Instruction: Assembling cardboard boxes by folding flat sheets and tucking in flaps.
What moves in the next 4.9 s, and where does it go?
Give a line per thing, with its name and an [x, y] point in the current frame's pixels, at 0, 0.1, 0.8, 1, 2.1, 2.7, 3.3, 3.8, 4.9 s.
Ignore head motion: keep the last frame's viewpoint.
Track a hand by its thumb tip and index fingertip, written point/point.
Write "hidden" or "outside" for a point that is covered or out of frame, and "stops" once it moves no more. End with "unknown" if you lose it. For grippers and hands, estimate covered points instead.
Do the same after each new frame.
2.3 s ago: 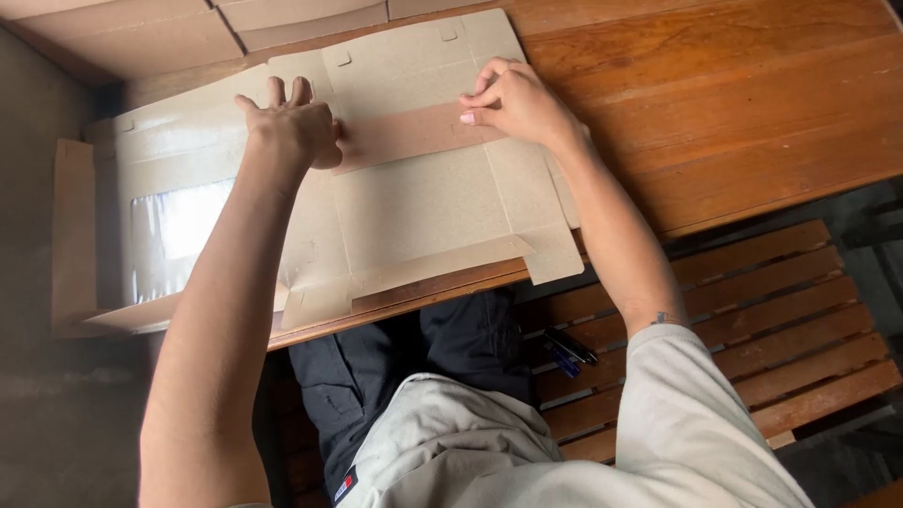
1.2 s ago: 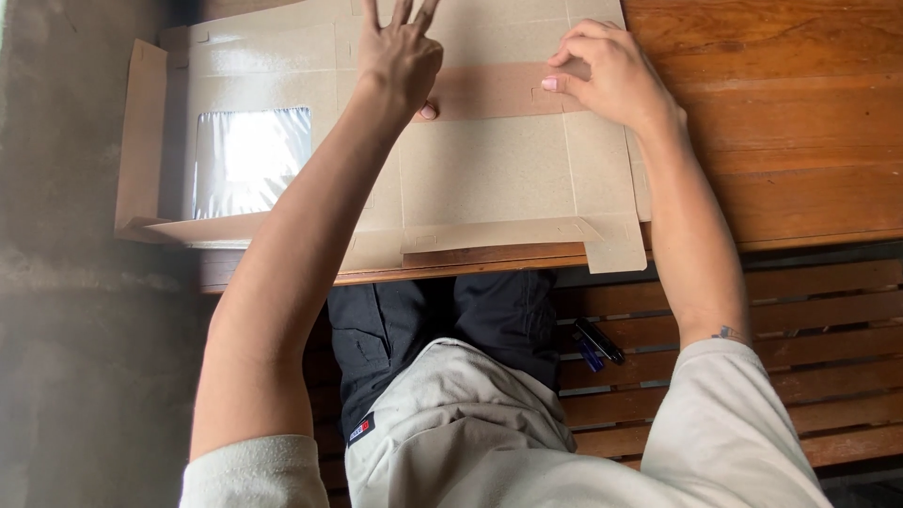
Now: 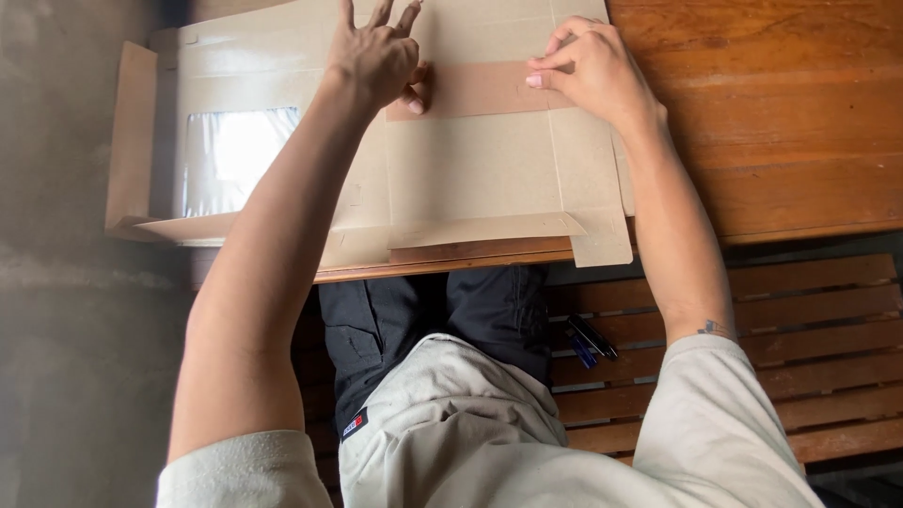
brown cardboard box blank with window: [384, 167] [381, 165] [367, 163] [365, 158] [367, 160] [374, 164] [372, 164] [372, 165] [359, 152]
left hand: [423, 102]/[403, 80] [426, 110]/[404, 79] [337, 19]/[337, 16] [315, 31]/[339, 20] [380, 56]/[316, 74] [364, 65]/[324, 66] [391, 67]/[336, 63] [356, 70]/[330, 46] [300, 118]/[247, 18]
right hand: [527, 81]/[529, 65] [527, 81]/[529, 63] [530, 81]/[528, 62] [527, 79]/[525, 58] [527, 78]/[522, 54] [525, 80]/[521, 57] [523, 78]/[520, 54] [526, 78]/[523, 53] [528, 79]/[526, 45]

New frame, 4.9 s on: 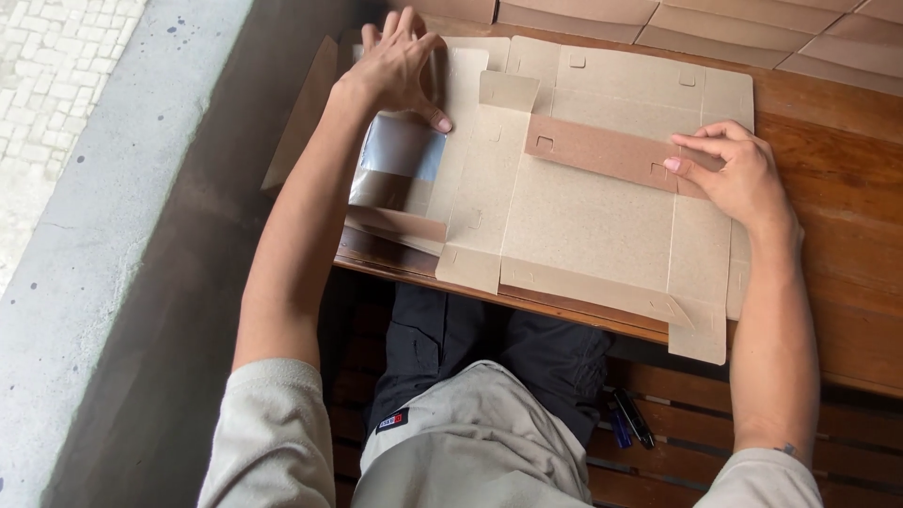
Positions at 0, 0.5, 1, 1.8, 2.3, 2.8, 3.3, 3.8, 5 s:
left hand: [448, 140]/[435, 47] [453, 118]/[415, 111] [457, 91]/[416, 86] [452, 100]/[415, 108] [473, 99]/[415, 83] [436, 107]/[416, 92] [484, 84]/[426, 97] [437, 103]/[421, 103] [460, 107]/[422, 89]

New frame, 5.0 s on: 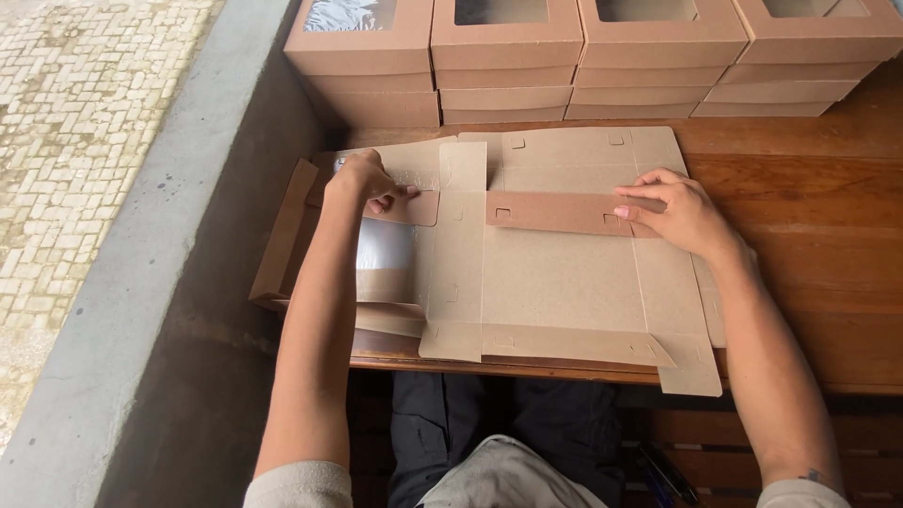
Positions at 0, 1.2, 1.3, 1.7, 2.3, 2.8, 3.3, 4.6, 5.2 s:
left hand: [421, 199]/[385, 191] [310, 184]/[309, 166] [306, 185]/[312, 172] [346, 197]/[353, 196] [398, 212]/[396, 222] [427, 234]/[421, 229] [425, 233]/[425, 224] [336, 333]/[320, 305] [283, 334]/[277, 313]
right hand: [618, 212]/[615, 192] [614, 217]/[615, 191] [614, 216]/[615, 190] [614, 217]/[616, 191] [615, 212]/[615, 188] [616, 211]/[613, 188] [618, 209]/[615, 187] [605, 362]/[596, 343] [611, 323]/[622, 296]

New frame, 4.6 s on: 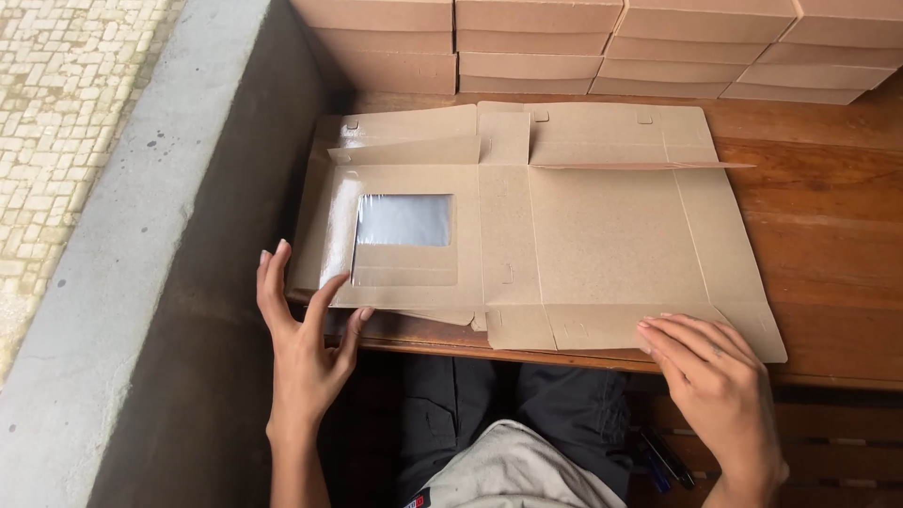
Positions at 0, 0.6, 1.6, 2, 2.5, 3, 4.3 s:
brown cardboard box blank with window: [508, 233] [507, 237] [506, 216] [492, 212] stops
left hand: [362, 310]/[345, 279] [303, 309]/[298, 286] [302, 251]/[299, 239] [509, 323]/[507, 290] [552, 322]/[577, 312] [576, 321]/[579, 313] [618, 333]/[659, 327]
right hand: [645, 348]/[638, 329] [651, 307]/[665, 279] [707, 354]/[742, 341] [744, 334]/[757, 338] [733, 313]/[734, 293] [697, 304]/[689, 294] [626, 363]/[619, 367]

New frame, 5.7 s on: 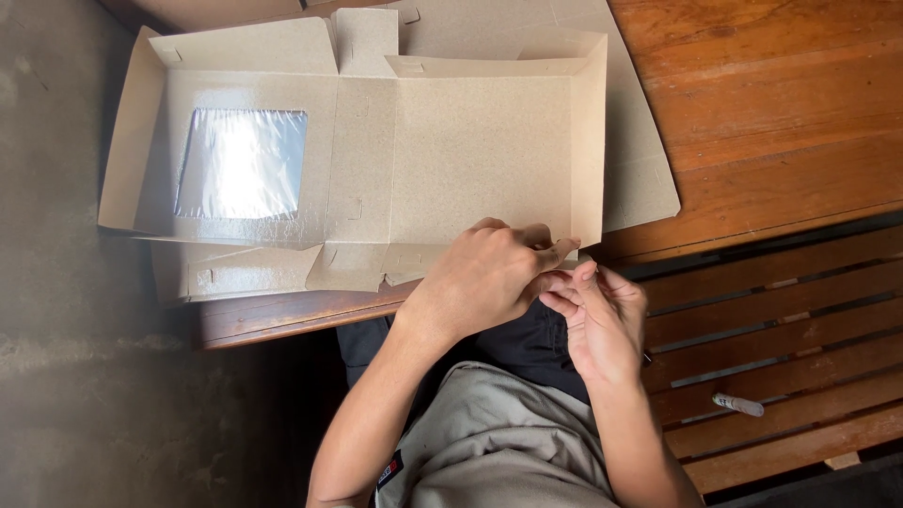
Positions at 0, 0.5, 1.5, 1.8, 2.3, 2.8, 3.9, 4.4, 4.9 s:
brown cardboard box blank with window: [367, 161] [366, 164] [538, 299] [583, 327] [569, 173] [557, 151] [555, 155] [566, 155] [581, 149]
left hand: [556, 281]/[561, 259] [552, 277]/[557, 267] outside [366, 415]/[437, 336] [362, 268]/[376, 251] [386, 269]/[398, 260] [349, 252]/[341, 261] [428, 268]/[451, 262] [412, 270]/[439, 254]
right hand: [583, 261]/[563, 271] [582, 250]/[566, 258] outside/[897, 274] [755, 411]/[694, 350] [421, 283]/[423, 227] [459, 237]/[451, 225] [465, 263]/[461, 268] [485, 310]/[471, 327] [461, 289]/[451, 299]

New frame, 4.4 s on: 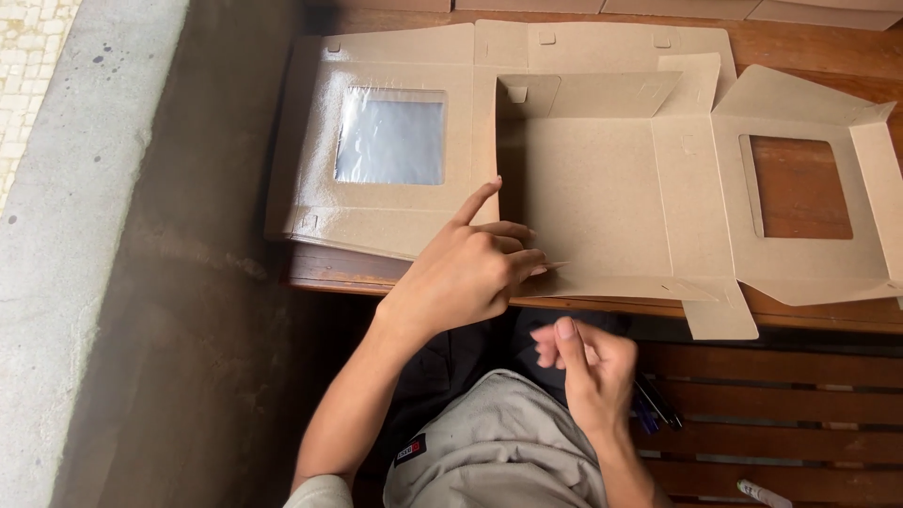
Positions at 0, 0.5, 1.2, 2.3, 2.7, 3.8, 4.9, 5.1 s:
brown cardboard box blank with window: [689, 195] [700, 194] [703, 191] [699, 186] [695, 173] [669, 169] [646, 273] [651, 276]
left hand: [522, 266]/[542, 267] [504, 264]/[535, 256] [515, 302]/[525, 272] [516, 290]/[523, 268] [513, 287]/[540, 260] [484, 256]/[486, 259] [620, 461]/[646, 478] [678, 503]/[707, 467]
right hand: [564, 320]/[538, 334] [538, 296]/[525, 302] [528, 270]/[531, 291] [522, 261]/[527, 275] [524, 258]/[524, 268] [631, 289]/[624, 279] [620, 426]/[658, 446] [718, 480]/[792, 437]

